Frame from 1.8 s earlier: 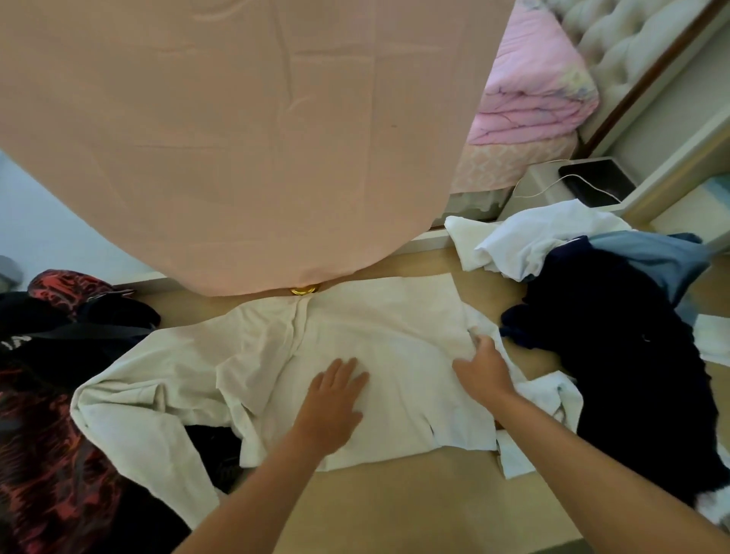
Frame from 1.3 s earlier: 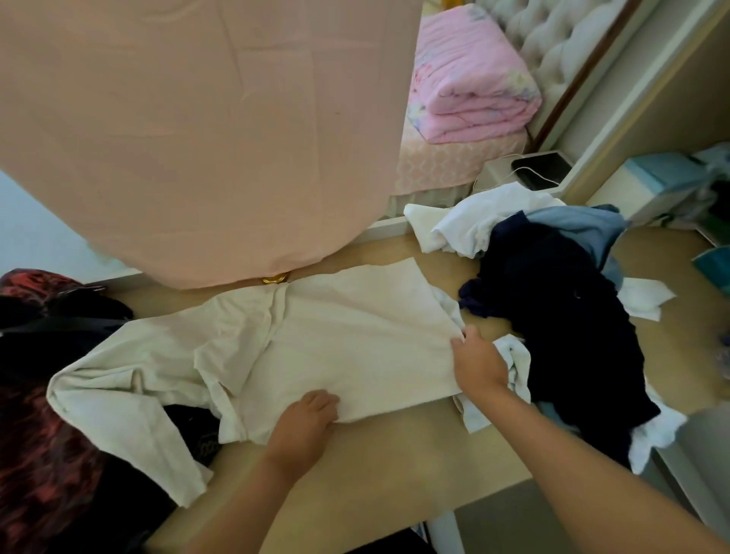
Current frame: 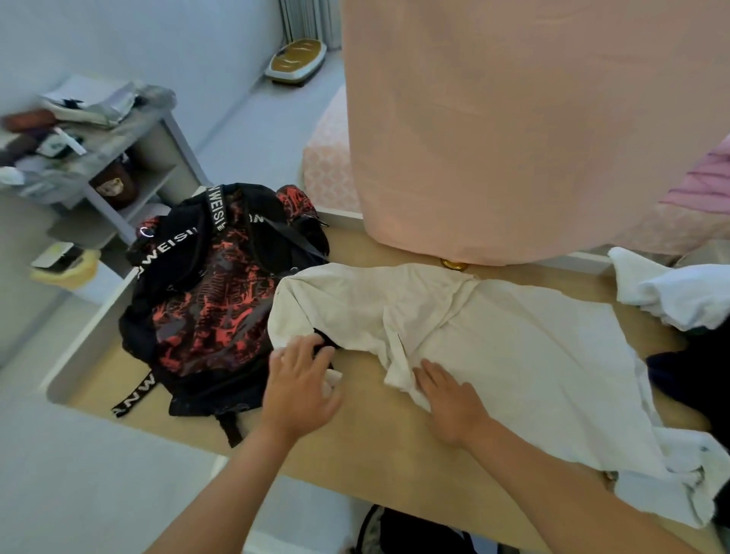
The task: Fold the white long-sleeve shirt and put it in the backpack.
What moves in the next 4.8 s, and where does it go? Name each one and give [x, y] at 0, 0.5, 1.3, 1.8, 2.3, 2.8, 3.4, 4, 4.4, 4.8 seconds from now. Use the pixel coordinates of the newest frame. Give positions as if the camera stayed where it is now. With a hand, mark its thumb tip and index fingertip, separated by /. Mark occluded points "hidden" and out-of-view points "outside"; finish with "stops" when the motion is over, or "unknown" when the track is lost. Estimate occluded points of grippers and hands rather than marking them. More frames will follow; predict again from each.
white long-sleeve shirt: [496, 348] [486, 345] [485, 373] [463, 373] [460, 369] [470, 375] [479, 365] [482, 364] [483, 361] [470, 367]
left hand: [333, 388]/[326, 358] [377, 357]/[382, 370] [376, 385]/[401, 363] [363, 291]/[373, 293] [416, 329]/[411, 304] [491, 332]/[497, 312] [477, 345]/[471, 315] [347, 331]/[343, 302] [293, 329]/[275, 330] [277, 300]/[278, 302]
right hand: [432, 410]/[417, 363] [468, 413]/[440, 376] [472, 381]/[462, 377] [453, 307]/[448, 298] [471, 340]/[466, 315] [583, 327]/[598, 332] [572, 326]/[576, 298] [479, 370]/[480, 343] [313, 348]/[314, 323] [309, 322]/[303, 328]

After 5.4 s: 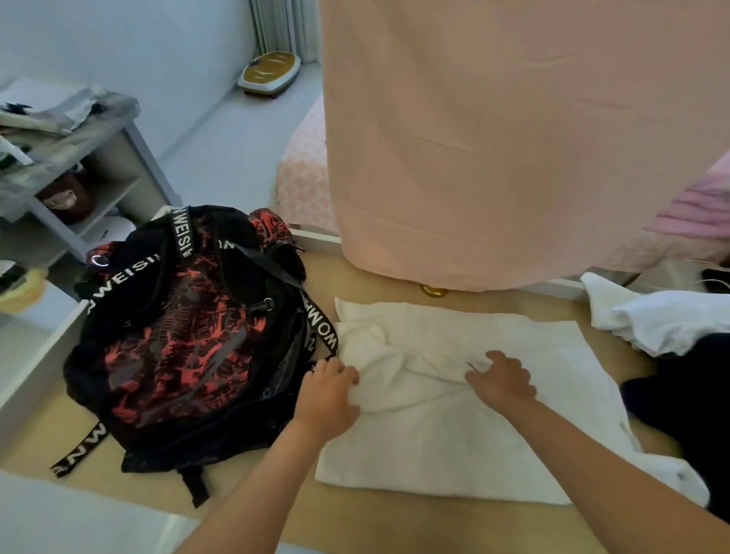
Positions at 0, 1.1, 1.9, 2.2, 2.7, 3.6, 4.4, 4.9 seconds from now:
left hand: [356, 403]/[355, 379] [366, 328]/[369, 321] [403, 394]/[412, 400] [419, 391]/[428, 391] [434, 334]/[431, 337] [372, 404]/[369, 382] [346, 403]/[349, 381] [422, 395]/[426, 364]
right hand: [468, 372]/[489, 358] [456, 338]/[451, 340] [513, 346]/[503, 352] [492, 377]/[494, 366] [503, 349]/[506, 346] [430, 371]/[430, 357] [369, 339]/[365, 317] [482, 412]/[493, 375]

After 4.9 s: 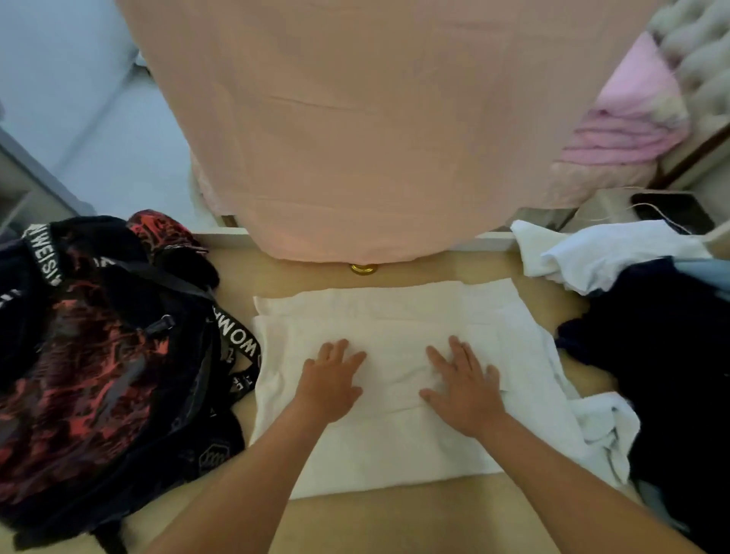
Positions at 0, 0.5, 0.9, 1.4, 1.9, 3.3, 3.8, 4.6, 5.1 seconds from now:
white long-sleeve shirt: [405, 383] [411, 388] [419, 388] [409, 387] [417, 390] [409, 390] [413, 386] stops
left hand: [359, 384]/[361, 349] [494, 388]/[508, 363] [527, 398]/[527, 367] [460, 365]/[440, 333] [513, 353]/[518, 316] [370, 336]/[364, 341] [379, 366]/[378, 344] [363, 331]/[357, 334] [443, 350]/[451, 344]
right hand: [423, 389]/[432, 347] [573, 401]/[565, 375] [613, 364]/[606, 375] [540, 361]/[522, 329] [503, 344]/[505, 343] [509, 414]/[499, 415] [536, 352]/[516, 318] [479, 400]/[483, 346] [511, 417]/[503, 376]

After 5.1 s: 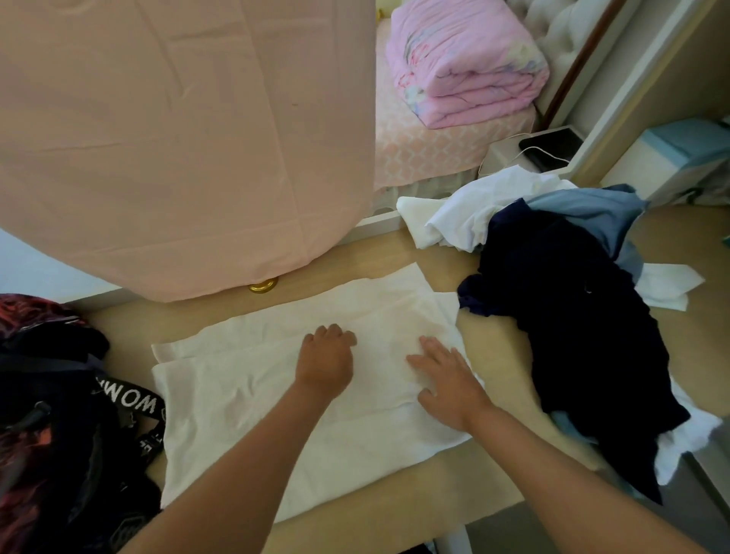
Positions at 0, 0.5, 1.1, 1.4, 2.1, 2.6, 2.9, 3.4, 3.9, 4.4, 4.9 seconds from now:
white long-sleeve shirt: [319, 388] [325, 381] [320, 380] [322, 376] [300, 400] [278, 411] [273, 408] [278, 403] [281, 400] [285, 406] [288, 402]
left hand: [344, 346]/[354, 337] [454, 286]/[440, 295] [418, 352]/[420, 323] [446, 319]/[469, 310] [315, 343]/[321, 335] [301, 386]/[281, 366] [263, 383]/[270, 351] [343, 301]/[338, 304] [319, 286]/[316, 285] [316, 413]/[292, 369] [209, 494]/[194, 471]
right hand: [421, 388]/[409, 351] [447, 351]/[464, 331] [475, 371]/[484, 351] [468, 366]/[473, 344] [355, 398]/[354, 373] [351, 420]/[336, 367] [345, 415]/[324, 381] [359, 361]/[370, 368] [361, 360]/[370, 355] [329, 332]/[323, 300] [257, 372]/[253, 357]

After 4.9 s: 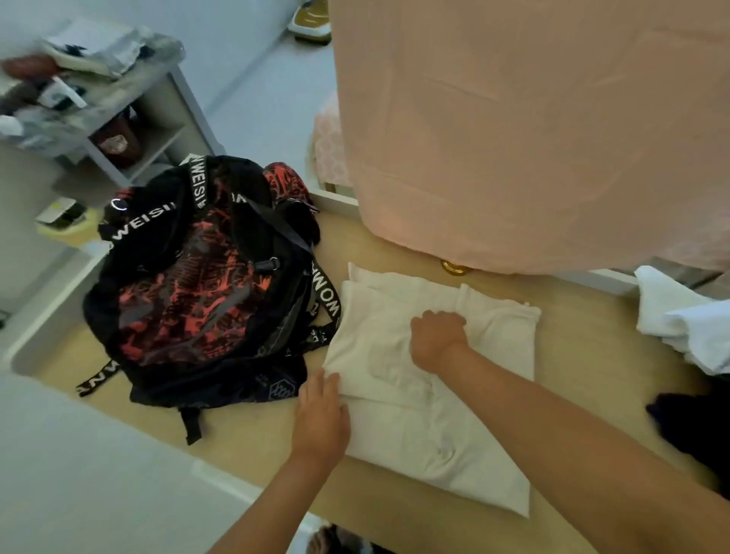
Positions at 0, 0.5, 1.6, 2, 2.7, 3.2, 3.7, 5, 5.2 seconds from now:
white long-sleeve shirt: [433, 383] [432, 390] [469, 396] [437, 422] [448, 438] [439, 431] [436, 407] [404, 395] [404, 385]
left hand: [340, 406]/[335, 381] [334, 411]/[328, 408] [461, 425]/[475, 384] [439, 449]/[444, 441] [396, 395]/[417, 356] [400, 455]/[389, 401] [345, 387]/[368, 357] [387, 537]/[402, 460] [382, 446]/[385, 428]
right hand: [421, 340]/[419, 324] [356, 346]/[328, 345] [501, 431]/[530, 413] [521, 410]/[504, 390] [519, 433]/[522, 391] [478, 452]/[493, 404] [490, 436]/[488, 394] [443, 475]/[438, 469] [451, 448]/[441, 442]

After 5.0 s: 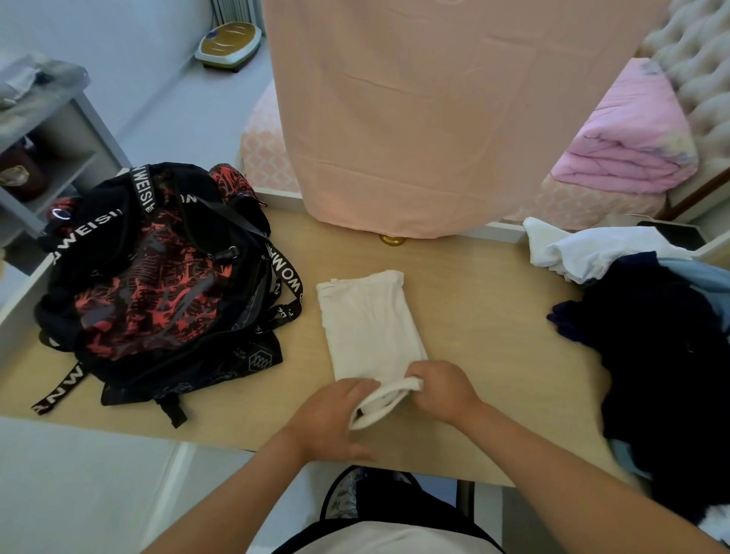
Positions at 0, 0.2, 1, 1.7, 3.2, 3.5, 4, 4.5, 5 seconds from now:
white long-sleeve shirt: [371, 343] [370, 331] [367, 317] [375, 322] [338, 348] stops
black and red backpack: [160, 286] [160, 286] [160, 286] [160, 286] [160, 286] [174, 284] [181, 288] [207, 311] [204, 311]
left hand: [377, 442]/[379, 384] [361, 375]/[361, 359] [361, 339]/[363, 318] [346, 322]/[337, 306] [329, 331]/[312, 323] [248, 289]/[252, 280] [154, 356]/[152, 310] [79, 193]/[78, 189] [137, 272]/[150, 262]
right hand: [413, 389]/[408, 388] [415, 364]/[407, 360] [400, 314]/[395, 289] [401, 319]/[394, 316] [344, 337]/[341, 313] [280, 301]/[271, 288] [187, 303]/[190, 305] [203, 181]/[195, 167] [210, 267]/[182, 221]

